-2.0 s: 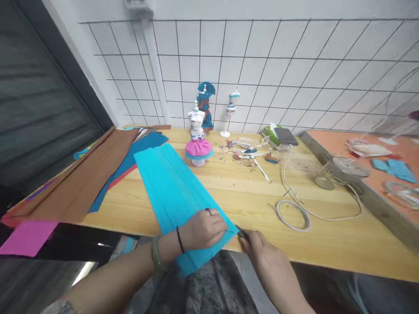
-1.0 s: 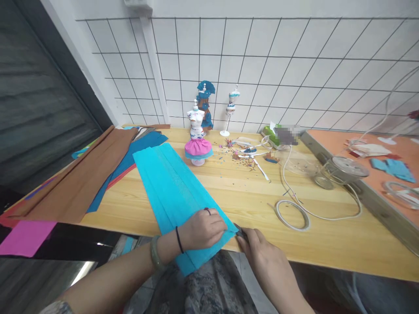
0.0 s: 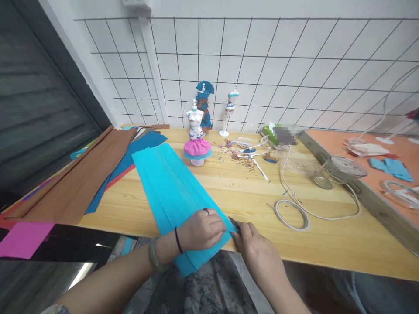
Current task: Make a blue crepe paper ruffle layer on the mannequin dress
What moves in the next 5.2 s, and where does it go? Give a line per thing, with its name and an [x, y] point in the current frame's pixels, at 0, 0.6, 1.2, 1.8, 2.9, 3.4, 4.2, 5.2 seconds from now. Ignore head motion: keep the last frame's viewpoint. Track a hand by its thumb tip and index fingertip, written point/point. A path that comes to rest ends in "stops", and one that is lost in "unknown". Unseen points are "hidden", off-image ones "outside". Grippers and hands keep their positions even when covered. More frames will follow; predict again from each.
small dark thread snips: [236, 226] [237, 227] [235, 226] [233, 224] [234, 223] [233, 220] stops
left hand: [224, 232]/[222, 234] [224, 232]/[222, 234] [224, 233]/[221, 235] [225, 233]/[222, 235] [216, 226]/[221, 224] [215, 226]/[217, 227] stops
right hand: [235, 230]/[238, 228] [236, 230]/[239, 232] [239, 231]/[237, 232] [240, 230]/[236, 230] [235, 230]/[235, 223] [234, 230]/[233, 217] stops

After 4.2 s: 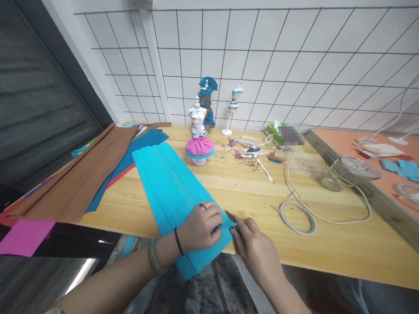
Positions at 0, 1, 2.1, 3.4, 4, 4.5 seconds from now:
small dark thread snips: [233, 219] [233, 219] [231, 217] [230, 214] [230, 213] [227, 211]
left hand: [217, 227]/[219, 229] [217, 228]/[219, 230] [215, 229]/[219, 229] [216, 226]/[222, 220] [205, 212]/[212, 211] [206, 210]/[210, 214]

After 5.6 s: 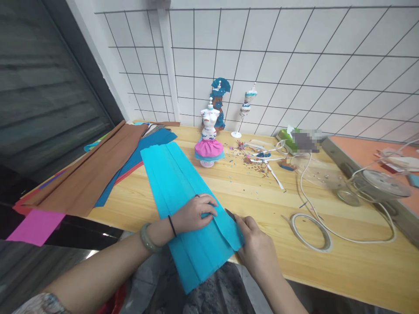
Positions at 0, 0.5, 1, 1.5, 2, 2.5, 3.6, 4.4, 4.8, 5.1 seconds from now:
small dark thread snips: [231, 215] [230, 213] [229, 213] [229, 212] [227, 210] [225, 207] [224, 203] [223, 201] [228, 204] [223, 199]
right hand: [242, 235]/[233, 217] [239, 231]/[230, 213] [239, 231]/[231, 213] [238, 230]/[230, 213] [236, 226]/[228, 211] [234, 223]/[228, 208] [233, 217]/[225, 203] [230, 213]/[224, 201] [236, 215]/[229, 201] [231, 212]/[225, 199]

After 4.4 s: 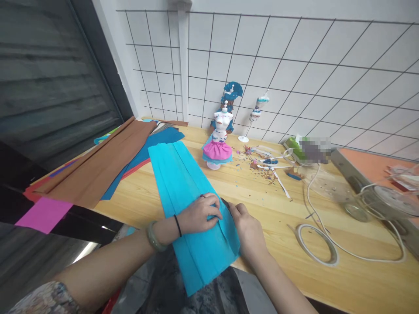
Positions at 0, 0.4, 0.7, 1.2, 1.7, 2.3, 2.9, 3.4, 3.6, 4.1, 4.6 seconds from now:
small dark thread snips: [227, 204] [232, 208] [227, 203] [226, 203] [225, 201] [225, 200] [224, 198] [223, 196] [223, 195] [223, 196] [250, 225]
left hand: [217, 218]/[221, 221] [217, 217]/[221, 220] [217, 216]/[221, 219] [217, 217]/[221, 220] [218, 217]/[222, 221] [218, 217]/[222, 221] [219, 217]/[222, 221] [219, 218]/[222, 221] [219, 217]/[222, 221] [218, 217]/[222, 220] [214, 209]/[214, 190]
right hand: [233, 217]/[228, 205] [239, 220]/[232, 205] [235, 216]/[229, 203] [234, 217]/[227, 205] [231, 213]/[226, 201] [232, 211]/[226, 201] [231, 210]/[226, 200] [225, 204]/[225, 197] [227, 205]/[225, 195] [226, 205]/[224, 197] [251, 229]/[250, 220]

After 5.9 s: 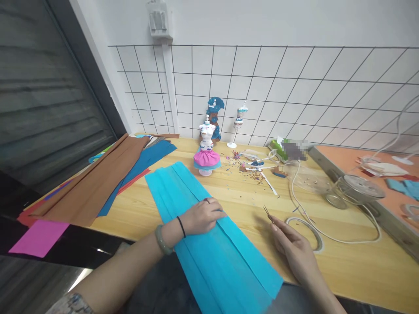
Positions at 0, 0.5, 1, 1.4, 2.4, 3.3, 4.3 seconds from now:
small dark thread snips: [271, 218] [255, 225] [252, 232] [247, 232] [234, 218] [235, 219] [232, 216]
left hand: [214, 217]/[225, 217] [223, 224]/[222, 224] [217, 227]/[214, 228] [221, 226]/[216, 227] stops
right hand: [271, 225]/[267, 218] [253, 228]/[249, 221] [253, 237]/[246, 227] [250, 237]/[242, 228] [240, 226]/[233, 216] [240, 226]/[231, 215] [239, 223]/[230, 213]

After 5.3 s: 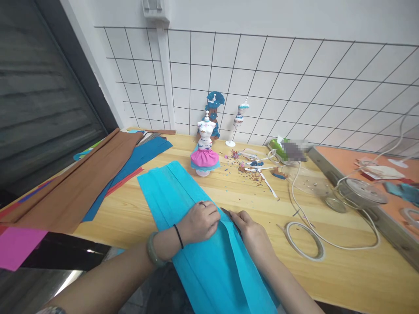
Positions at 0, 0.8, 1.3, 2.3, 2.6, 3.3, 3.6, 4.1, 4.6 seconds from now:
small dark thread snips: [228, 215] [227, 214] [227, 213] [226, 211] [225, 211] [224, 209] [223, 207] [223, 207] [227, 210]
right hand: [236, 224]/[226, 212] [233, 222]/[225, 211] [233, 222]/[226, 212] [234, 221]/[224, 209] [234, 220]/[224, 208] [232, 220]/[223, 208] [232, 218]/[222, 205] [232, 217]/[221, 206] [231, 215]/[226, 207]

